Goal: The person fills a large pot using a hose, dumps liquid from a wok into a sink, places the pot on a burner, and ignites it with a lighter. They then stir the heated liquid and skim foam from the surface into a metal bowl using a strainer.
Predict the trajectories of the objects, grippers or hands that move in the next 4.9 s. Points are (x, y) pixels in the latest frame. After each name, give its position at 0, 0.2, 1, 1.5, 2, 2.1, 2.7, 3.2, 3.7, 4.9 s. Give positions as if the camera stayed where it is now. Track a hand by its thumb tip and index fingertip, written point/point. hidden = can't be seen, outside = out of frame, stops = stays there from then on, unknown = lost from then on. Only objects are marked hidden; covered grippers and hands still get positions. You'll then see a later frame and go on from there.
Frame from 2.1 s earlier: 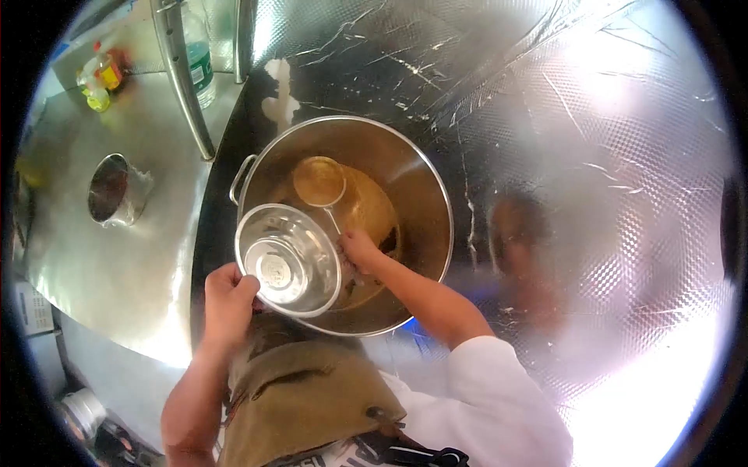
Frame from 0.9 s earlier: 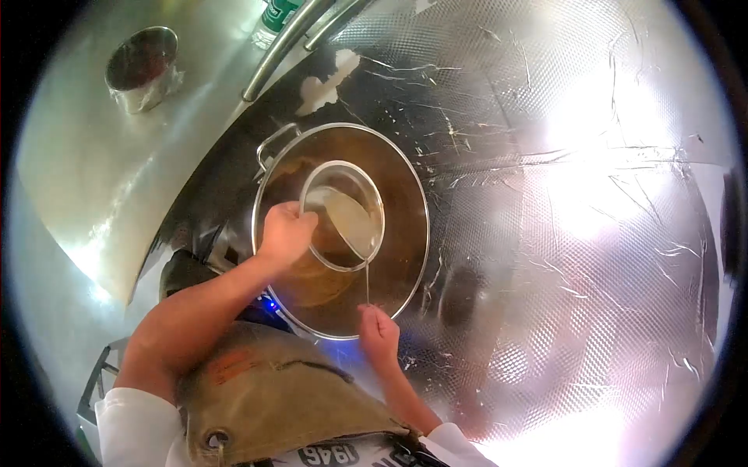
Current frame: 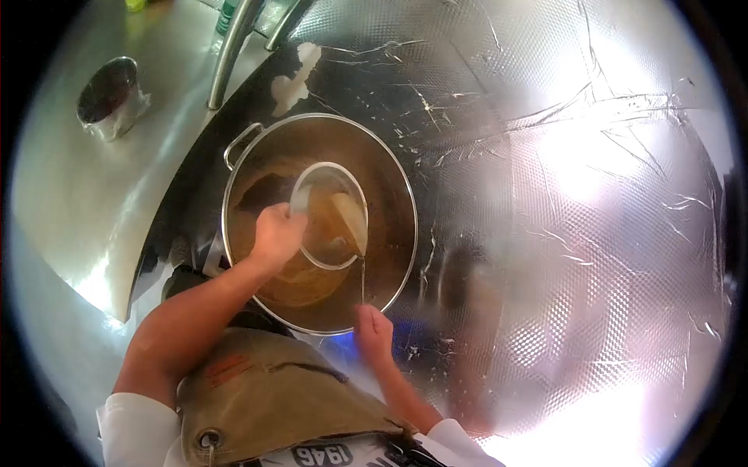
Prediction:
metal bowl: (328, 216) (334, 217) (263, 180) (209, 197) (198, 198) (198, 198) (173, 191) (156, 190) (159, 191) (316, 208)
long-handled metal strainer: (352, 229) (355, 229) (358, 207) (351, 212) (339, 244) (338, 251) (303, 278) (265, 255) (260, 212) (379, 174)
left hand: (301, 216)/(304, 219) (303, 217)/(307, 219) (202, 203)/(211, 194) (144, 240)/(154, 219) (137, 241)/(142, 218) (137, 240)/(142, 217) (118, 238)/(121, 221) (112, 242)/(115, 233) (119, 245)/(119, 238) (286, 209)/(289, 214)
right hand: (365, 309)/(355, 311) (367, 305)/(355, 309) (406, 236)/(408, 237) (390, 213)/(391, 214) (382, 235)/(384, 235) (380, 241)/(381, 241) (350, 286)/(350, 285) (301, 294)/(303, 295) (265, 267)/(264, 268) (378, 240)/(373, 250)

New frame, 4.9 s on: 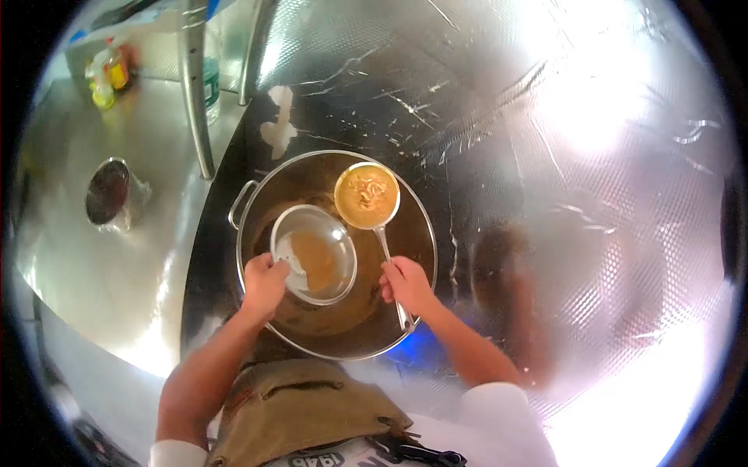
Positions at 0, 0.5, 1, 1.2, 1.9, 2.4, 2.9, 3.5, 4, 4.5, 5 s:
metal bowl: (313, 255) (313, 241) (310, 240) (307, 245) (315, 252) (303, 241) (258, 250) (215, 258) (211, 264) (212, 271) (201, 280)
long-handled metal strainer: (368, 200) (346, 237) (350, 237) (352, 240) (357, 249) (383, 228) (380, 242) (378, 236) (371, 243) (367, 281) (339, 309)
left hand: (284, 264)/(289, 267) (292, 252)/(299, 254) (287, 254)/(293, 258) (284, 257)/(289, 262) (289, 264)/(296, 267) (270, 260)/(275, 257) (210, 294)/(215, 278) (168, 311)/(175, 299) (169, 316)/(174, 303) (175, 328)/(180, 317) (173, 336)/(173, 335)
right hand: (384, 266)/(383, 277) (380, 316)/(375, 309) (379, 319)/(375, 314) (381, 317)/(374, 317) (388, 320)/(380, 322) (400, 304)/(388, 309) (428, 259)/(430, 261) (413, 236)/(413, 237) (404, 233)/(405, 234) (399, 261)/(401, 261) (383, 297)/(383, 297)

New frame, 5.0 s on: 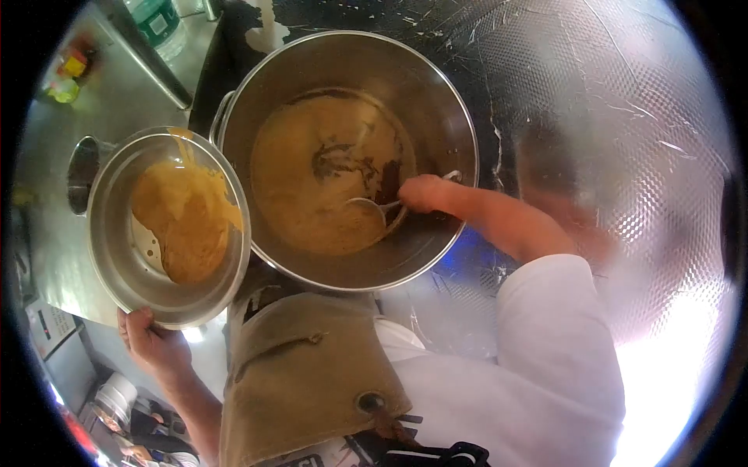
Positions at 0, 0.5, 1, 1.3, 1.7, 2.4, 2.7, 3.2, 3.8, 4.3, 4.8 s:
metal bowl: (169, 229) (156, 237) (147, 237) (156, 236) (201, 228) (300, 182) (322, 150) (299, 142) (302, 136) (304, 143) (310, 151)
long-handled metal strainer: (363, 221) (313, 219) (277, 183) (280, 158) (300, 127) (383, 83) (369, 100) (336, 127) (370, 110) (374, 130) (401, 126)
left hand: (150, 305)/(148, 304) (145, 313)/(140, 318) (133, 310)/(129, 303) (147, 309)/(139, 304) (168, 301)/(165, 277) (252, 211)/(261, 210) (286, 161)/(297, 163) (271, 166)/(282, 173) (276, 160)/(285, 167) (276, 170)/(285, 179) (278, 174)/(289, 176)
right hand: (415, 203)/(416, 202) (363, 230)/(369, 229) (315, 228)/(317, 229) (307, 214)/(308, 214) (308, 176)/(306, 177) (399, 153)/(399, 167) (419, 207)/(411, 208) (390, 233)/(383, 221) (410, 222)/(405, 210) (418, 236)/(409, 227) (425, 236)/(414, 231)

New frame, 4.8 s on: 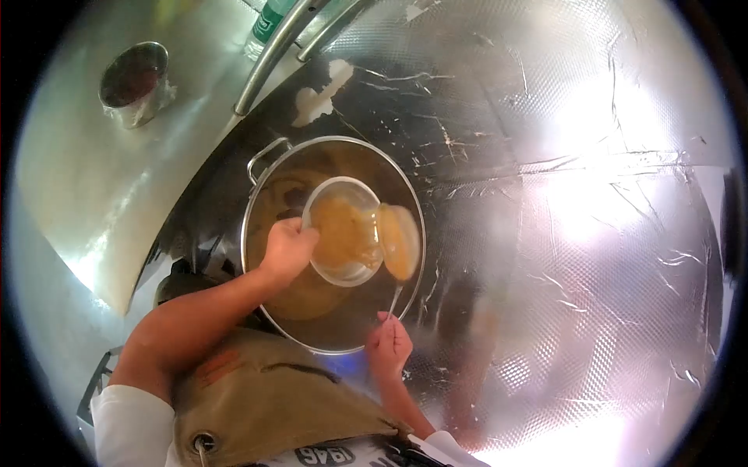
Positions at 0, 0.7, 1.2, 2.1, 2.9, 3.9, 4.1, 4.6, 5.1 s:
metal bowl: (344, 231) (344, 213) (300, 204) (282, 187) (244, 168) (202, 189) (189, 192) (171, 197) (169, 202)
long-handled metal strainer: (399, 245) (426, 241) (327, 302) (321, 299) (353, 272) (346, 217) (333, 207) (316, 196) (279, 200)
left hand: (313, 232)/(317, 238) (299, 217)/(303, 218) (241, 224)/(246, 225) (219, 205)/(222, 204) (183, 202)/(188, 189) (152, 241)/(153, 240) (141, 250)/(140, 244) (129, 248)/(122, 248) (125, 261)/(124, 260)
right hand: (384, 319)/(375, 315) (407, 304)/(393, 304) (294, 286)/(291, 290) (277, 275)/(272, 276) (303, 290)/(305, 284) (321, 260)/(325, 258) (312, 250)/(313, 250) (305, 245)/(306, 246) (294, 258)/(295, 255)

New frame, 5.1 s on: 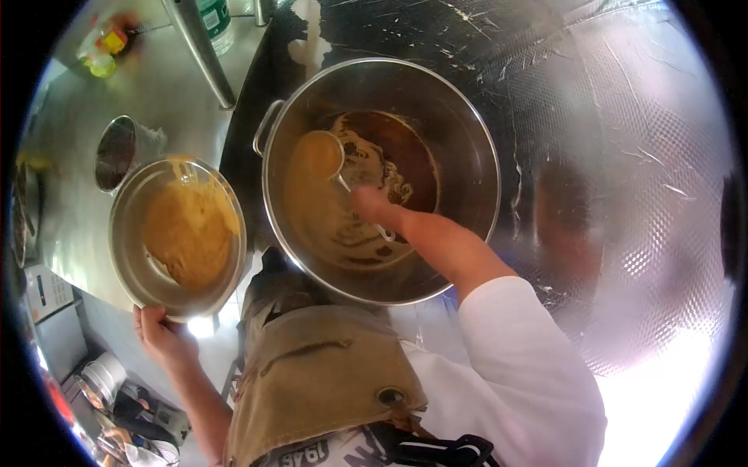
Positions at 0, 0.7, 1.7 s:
metal bowl: (178, 238) (191, 241) (357, 197)
long-handled metal strainer: (320, 158) (319, 219) (453, 150)
left hand: (165, 307)/(162, 308) (168, 310)/(169, 300) (309, 217)/(315, 222)
right hand: (359, 206)/(361, 203) (366, 242)/(370, 240) (468, 237)/(462, 244)

